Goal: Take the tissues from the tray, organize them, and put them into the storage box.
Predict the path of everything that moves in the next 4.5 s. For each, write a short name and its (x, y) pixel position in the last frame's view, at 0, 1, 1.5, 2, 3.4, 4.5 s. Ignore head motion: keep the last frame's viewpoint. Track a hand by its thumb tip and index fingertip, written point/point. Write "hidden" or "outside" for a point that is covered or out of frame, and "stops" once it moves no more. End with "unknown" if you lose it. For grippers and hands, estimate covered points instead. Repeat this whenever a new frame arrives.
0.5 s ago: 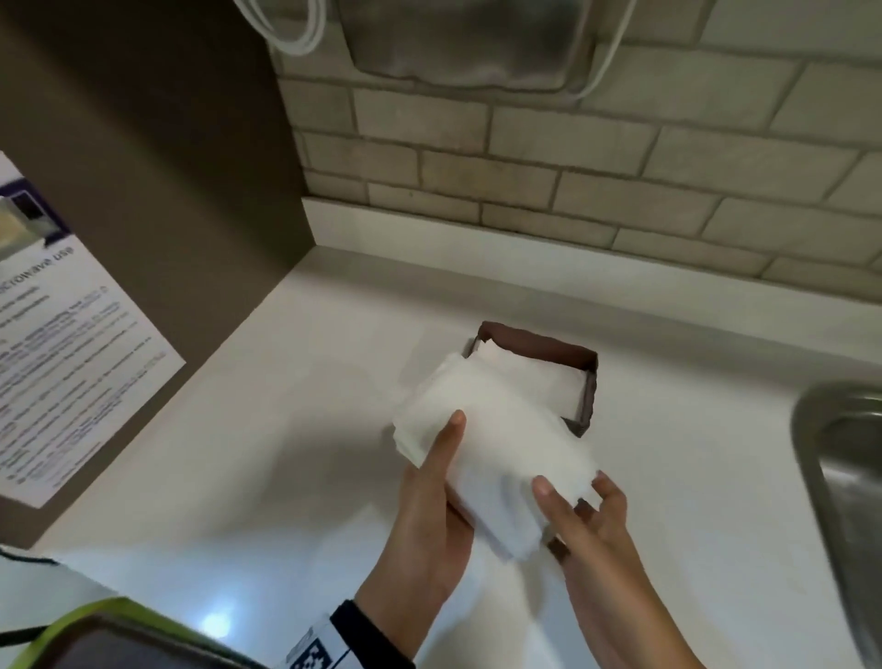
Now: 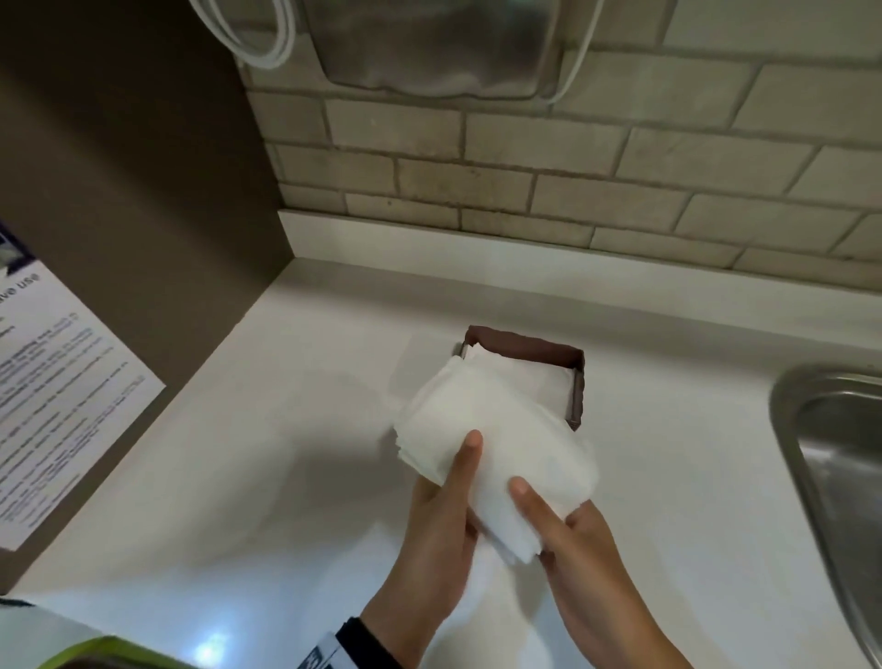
stack of white tissues: (496, 448) (488, 488) (486, 522) (481, 528) (522, 363) (518, 376)
left hand: (476, 440)/(488, 419) (483, 473)/(471, 464) (465, 464)/(439, 449) (468, 462)/(425, 432) (467, 352)/(496, 331) (475, 448)/(490, 418)
right hand: (509, 484)/(513, 450) (483, 497)/(506, 452) (494, 479)/(492, 481) (455, 529)/(478, 464) (570, 371)/(549, 322) (556, 404)/(527, 365)

